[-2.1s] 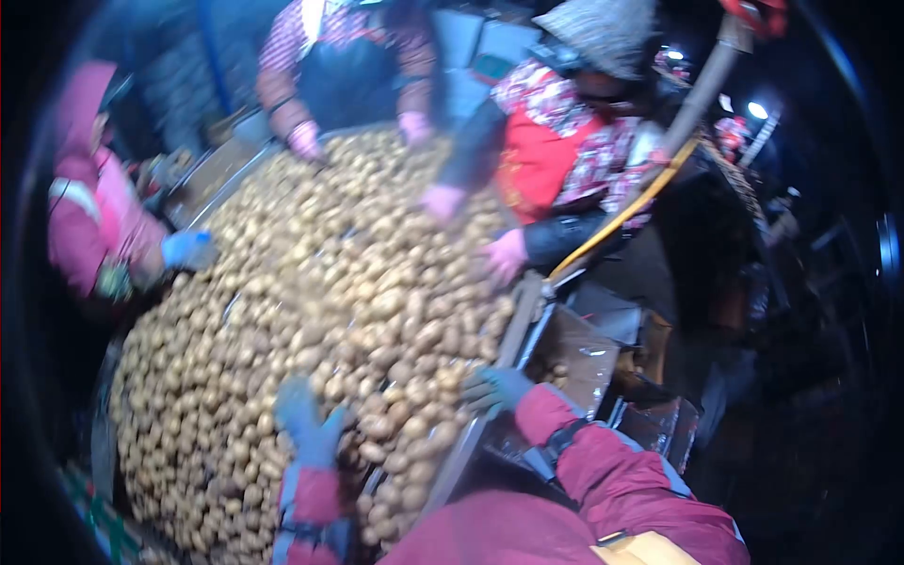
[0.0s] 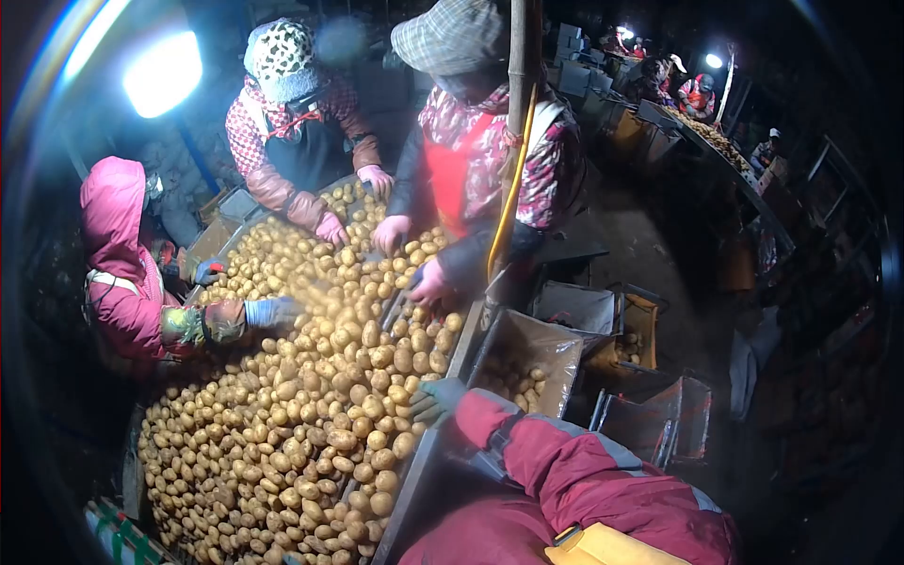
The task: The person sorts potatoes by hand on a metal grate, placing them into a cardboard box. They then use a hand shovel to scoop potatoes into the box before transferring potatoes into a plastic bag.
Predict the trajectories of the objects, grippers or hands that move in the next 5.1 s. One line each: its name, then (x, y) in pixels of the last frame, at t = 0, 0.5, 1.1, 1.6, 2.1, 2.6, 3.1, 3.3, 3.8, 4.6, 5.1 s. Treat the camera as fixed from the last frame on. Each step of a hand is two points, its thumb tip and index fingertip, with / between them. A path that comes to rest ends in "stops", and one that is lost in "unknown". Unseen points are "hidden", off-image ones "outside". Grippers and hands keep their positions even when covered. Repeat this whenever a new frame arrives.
large round potato: hidden hidden hidden (279, 484) (301, 484) (359, 504) (404, 471) (416, 467) (415, 468) (418, 474) (413, 489)
left hand: (287, 561)/outside (298, 515)/(262, 514) (274, 488)/(261, 481) (274, 488)/(266, 470) (308, 492)/(290, 469) (323, 519)/(300, 501) (324, 512)/(302, 493) (342, 514)/(323, 495) (271, 533)/(262, 524) (383, 505)/(370, 481) (357, 482)/(359, 466)
right hand: (419, 384)/(412, 404) (419, 384)/(413, 402) (419, 383)/(412, 404) (417, 389)/(410, 405) (328, 458)/(328, 476) (337, 492)/(339, 504) (383, 457)/(374, 463) (394, 453)/(384, 457) (395, 457)/(387, 464) (396, 454)/(390, 467) (379, 467)/(380, 487)

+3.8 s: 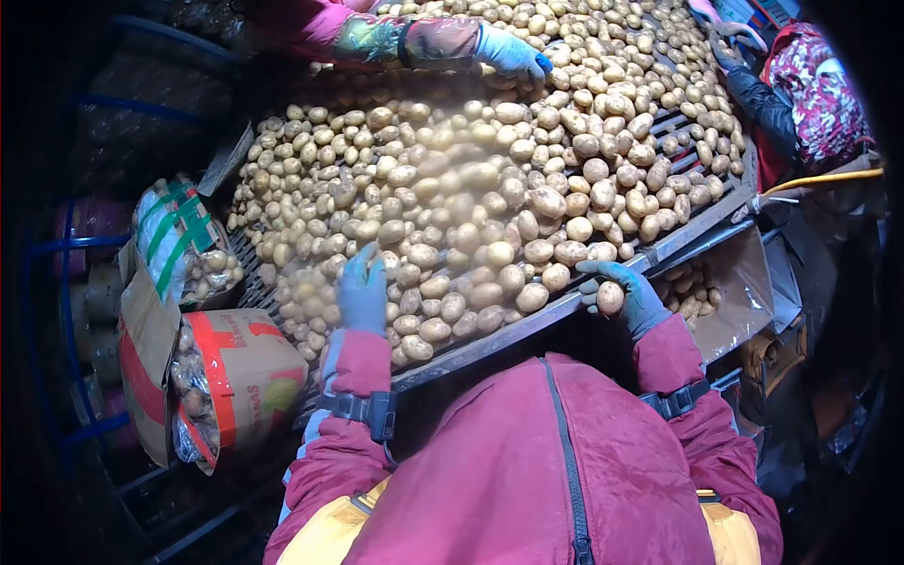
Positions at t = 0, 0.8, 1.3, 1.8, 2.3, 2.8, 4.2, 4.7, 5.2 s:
large round potato: (610, 297) (609, 306) (609, 324) (642, 329) (654, 328) (667, 311) hidden hidden hidden
left hand: (380, 262)/(375, 246) (542, 308)/(552, 272) (557, 270)/(560, 250) (604, 265)/(610, 240) (613, 239)/(619, 225) (557, 214)/(546, 184) (381, 175)/(362, 166) (405, 295)/(386, 273) (421, 349)/(400, 329)
right hand: (603, 269)/(584, 268) (609, 269)/(586, 274) (599, 274)/(572, 293) (646, 288)/(617, 295) (667, 292)/(637, 292) (675, 276)/(651, 278) (610, 184)/(595, 199) (611, 188)/(596, 196) (667, 267)/(645, 272)

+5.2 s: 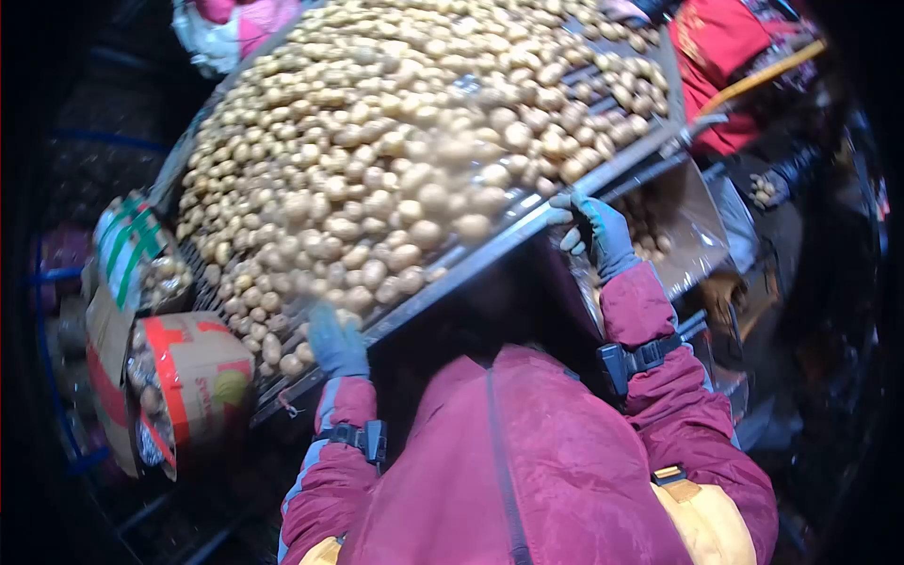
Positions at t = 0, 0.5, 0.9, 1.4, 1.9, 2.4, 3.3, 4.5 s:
grey hand shovel: hidden hidden hidden hidden hidden (697, 306) (535, 208) (491, 116)
left hand: (351, 322)/(327, 302) (339, 320)/(325, 300) (338, 321)/(325, 298) (344, 321)/(326, 300) (335, 324)/(318, 305) (340, 326)/(321, 306) (474, 177)/(523, 202) (431, 156)/(462, 179)
right hand: (582, 195)/(561, 205) (637, 325)/(616, 330) (721, 301)/(714, 298) (692, 273)/(693, 278) (687, 278)/(689, 284) (725, 278)/(723, 281) (564, 249)/(561, 202) (457, 209)/(440, 184)

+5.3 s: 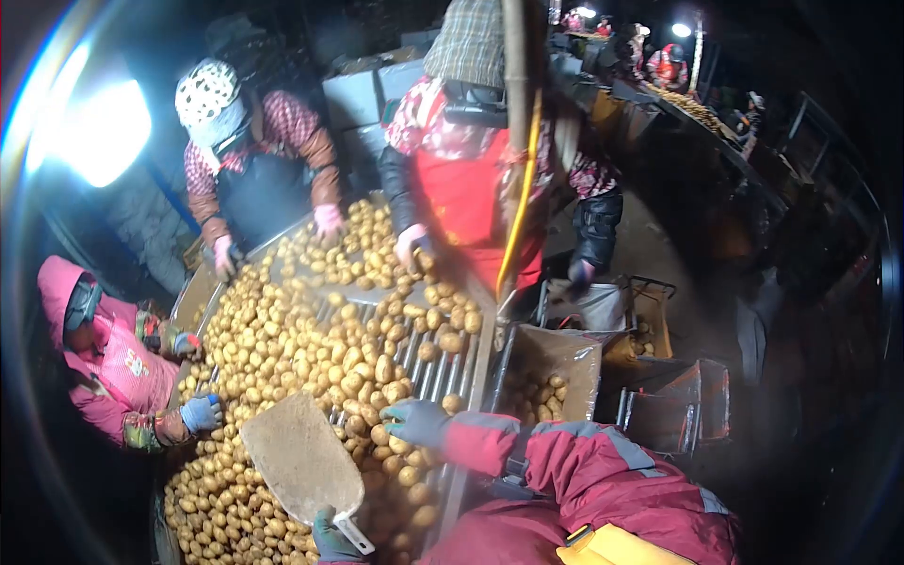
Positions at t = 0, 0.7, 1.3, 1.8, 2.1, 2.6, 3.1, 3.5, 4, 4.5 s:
grey hand shovel: (304, 463) (306, 486) (305, 509) (311, 499) (318, 503) (331, 493) (325, 505) (318, 496) (319, 501) (321, 511)
left hand: (328, 504)/(335, 494) (330, 530)/(333, 524) (333, 550)/(333, 542) (333, 539)/(339, 533) (340, 543)/(347, 538) (351, 535)/(361, 531) (346, 543)/(350, 538) (340, 535)/(348, 530) (339, 538)/(345, 534) (345, 550)/(353, 546)
right hand: (388, 429)/(386, 413) (403, 389)/(399, 384) (375, 365)/(367, 349) (333, 398)/(324, 388) (386, 351)/(370, 337) (360, 400)/(357, 391) (307, 386)/(300, 376) (375, 364)/(363, 356) (337, 391)/(330, 383) (313, 386)/(308, 375)

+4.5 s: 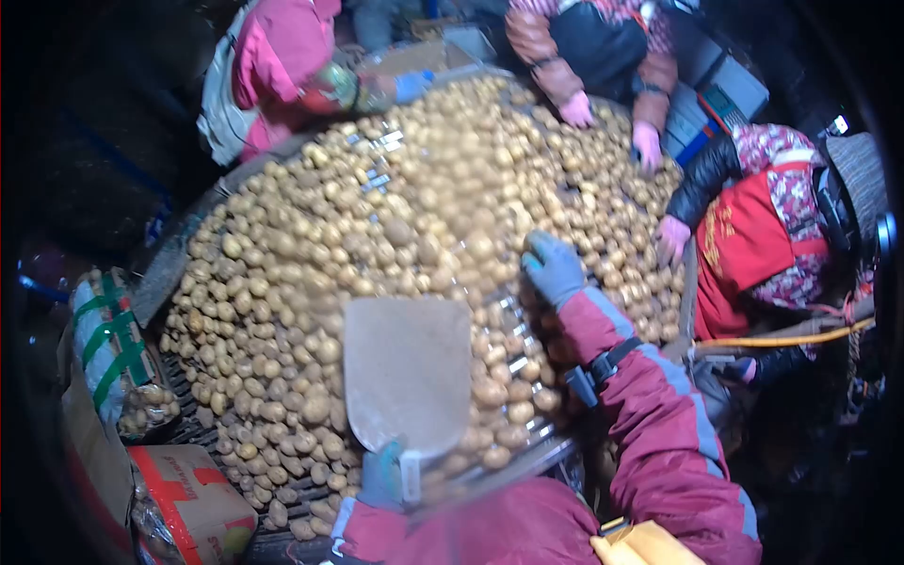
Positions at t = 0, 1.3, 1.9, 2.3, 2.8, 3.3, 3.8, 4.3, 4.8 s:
grey hand shovel: (408, 381) (430, 377) (451, 361) (538, 357) (518, 354) (422, 355) (421, 353) (428, 348) (433, 353)
left hand: (400, 442)/(407, 440) (423, 432)/(432, 431) (435, 426)/(437, 420) (498, 415)/(498, 419) (480, 412)/(482, 408) (412, 415)/(415, 413) (416, 411)/(421, 410) (423, 408)/(428, 407) (426, 412)/(429, 406)
right hand: (526, 259)/(528, 242) (544, 232)/(544, 217) (590, 286)/(574, 277) (665, 434)/(655, 417) (693, 426)/(682, 414) (572, 308)/(569, 300) (603, 280)/(599, 277) (586, 287)/(584, 283) (569, 283)/(578, 278)

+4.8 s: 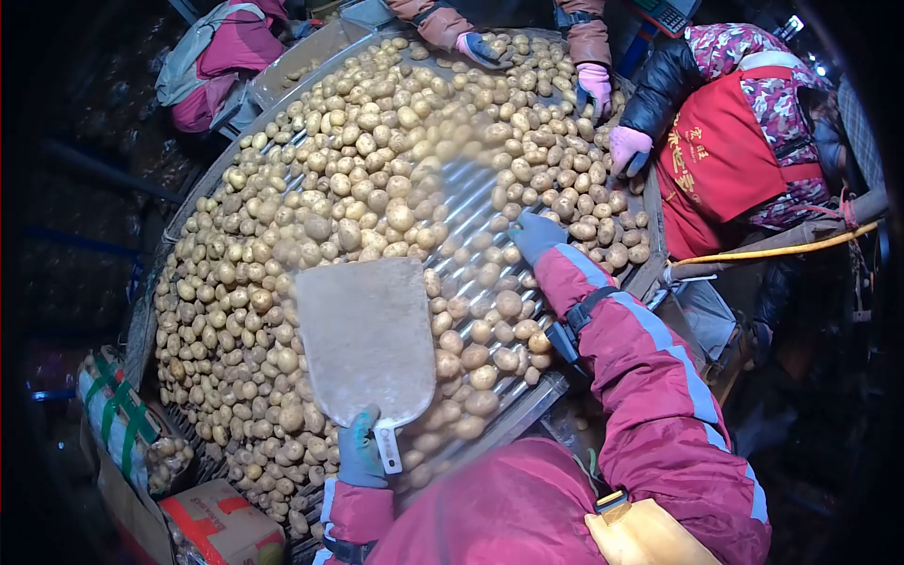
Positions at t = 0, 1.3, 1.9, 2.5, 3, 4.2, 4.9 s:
grey hand shovel: (366, 346) (366, 353) (352, 364) (300, 377) (314, 389) (329, 376) (315, 394)
small oval potato: hidden hidden (361, 402) (323, 385) (336, 394) (352, 383) (332, 414)
small round potato: hidden hidden (368, 365) (333, 388) (347, 398) (362, 387) (339, 401)
small pale potato: hidden hidden hidden hidden hidden (326, 315) (348, 404)
left hand: (370, 407)/(376, 399) (372, 414)/(381, 412) (358, 425)/(367, 419) (316, 433)/(330, 430) (332, 445)/(336, 435) (344, 433)/(350, 425) (333, 448)/(342, 442)
right hand: (510, 231)/(521, 223) (485, 226)/(473, 232) (392, 251)/(382, 240) (427, 318)/(419, 311) (410, 232)/(412, 226) (420, 274)/(419, 269) (498, 274)/(500, 248)

